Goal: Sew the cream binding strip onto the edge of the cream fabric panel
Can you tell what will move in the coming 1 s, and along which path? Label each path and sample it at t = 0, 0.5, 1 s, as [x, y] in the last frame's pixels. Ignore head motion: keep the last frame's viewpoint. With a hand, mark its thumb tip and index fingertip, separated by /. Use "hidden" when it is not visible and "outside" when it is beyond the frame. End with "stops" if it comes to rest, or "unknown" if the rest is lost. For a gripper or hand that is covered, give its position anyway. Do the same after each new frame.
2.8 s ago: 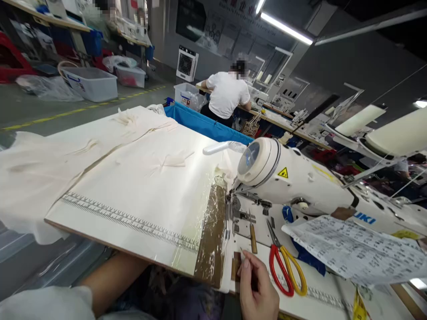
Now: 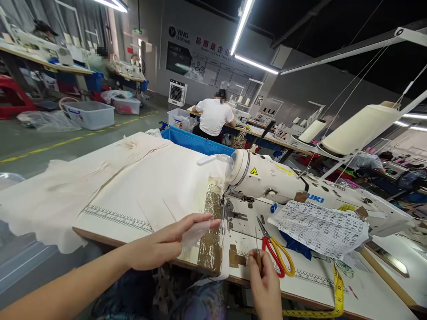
cream fabric panel: [183, 228] [195, 240] outside
wooden-handled awl: [258, 256] [263, 271] [270, 293]
left hand: [187, 252]/[214, 218] [205, 292]/[237, 262] [223, 312]/outside

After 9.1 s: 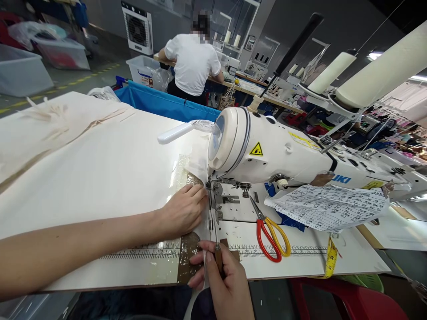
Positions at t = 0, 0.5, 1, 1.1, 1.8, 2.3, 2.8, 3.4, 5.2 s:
cream fabric panel: [204, 233] [211, 232] [208, 237] [211, 237] [203, 227] [202, 227] [202, 228] [203, 228] [210, 251]
wooden-handled awl: [218, 253] [241, 243] [226, 247] [225, 238] [216, 213] [214, 212] [215, 213] [215, 213] hidden
left hand: [203, 211]/[207, 201] [209, 195]/[207, 195] [201, 189]/[201, 191] [202, 189]/[201, 192] [204, 187]/[202, 191] [206, 188]/[202, 189] [207, 188]/[199, 190] [208, 187]/[200, 190] [194, 208]/[208, 200]
right hand: [207, 245]/[197, 245] [220, 240]/[215, 236] [222, 244]/[219, 232] [223, 237]/[220, 226] [219, 218]/[213, 207] stops

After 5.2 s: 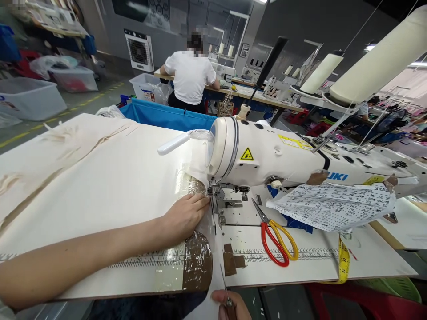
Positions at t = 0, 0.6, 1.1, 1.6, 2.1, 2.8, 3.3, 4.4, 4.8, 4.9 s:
cream fabric panel: [215, 258] [211, 273] [206, 272] [205, 260] [203, 249] [196, 246] [203, 232] [200, 223] stops
wooden-handled awl: hidden hidden [230, 266] [226, 246] [223, 234] [215, 235] [223, 230] [216, 218] stops
left hand: [197, 215]/[210, 206] [198, 209]/[212, 203] [201, 204]/[211, 204] [202, 204]/[210, 205] [201, 210]/[209, 206] [208, 209]/[205, 205] [203, 194]/[204, 198] [207, 195]/[205, 198] stops

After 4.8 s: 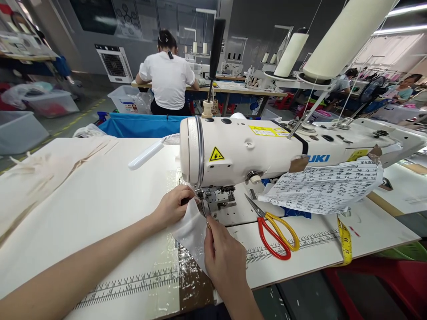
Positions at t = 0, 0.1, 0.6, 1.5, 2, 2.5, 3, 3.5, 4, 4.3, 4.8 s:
cream fabric panel: [192, 231] [192, 231] [192, 231] [194, 261] [200, 269] [202, 267] [202, 260] [198, 245] [191, 237] [196, 233] [187, 201]
wooden-handled awl: [207, 223] [207, 222] [210, 221] [213, 291] [217, 292] [220, 293] [213, 281] [201, 261] [193, 256] [201, 262] [222, 271]
left hand: [197, 200]/[196, 204] [196, 199]/[195, 204] [194, 199]/[195, 202] [194, 217]/[203, 211] [194, 227]/[204, 211] [197, 229]/[204, 210] [198, 239]/[206, 218] [196, 228]/[204, 211] [191, 212]/[199, 204] [198, 230]/[203, 213] [198, 234]/[204, 215]
right hand: [213, 229]/[206, 217] [213, 227]/[206, 217] [213, 229]/[206, 216] [216, 284]/[212, 270] unknown

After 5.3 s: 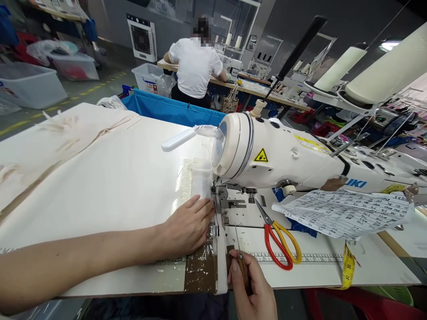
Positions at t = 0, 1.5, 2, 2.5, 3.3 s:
cream fabric panel: [202, 188] [200, 172] [205, 169] [197, 172] outside
wooden-handled awl: [242, 265] [205, 212] [244, 208] [247, 211] hidden
left hand: [209, 229]/[216, 211] [206, 209]/[213, 199] [205, 160]/[205, 155] [194, 133]/[202, 140] unknown
right hand: [235, 260]/[229, 254] [212, 225]/[210, 215] [242, 220]/[242, 210] [248, 216]/[244, 209] [151, 208]/[133, 208]

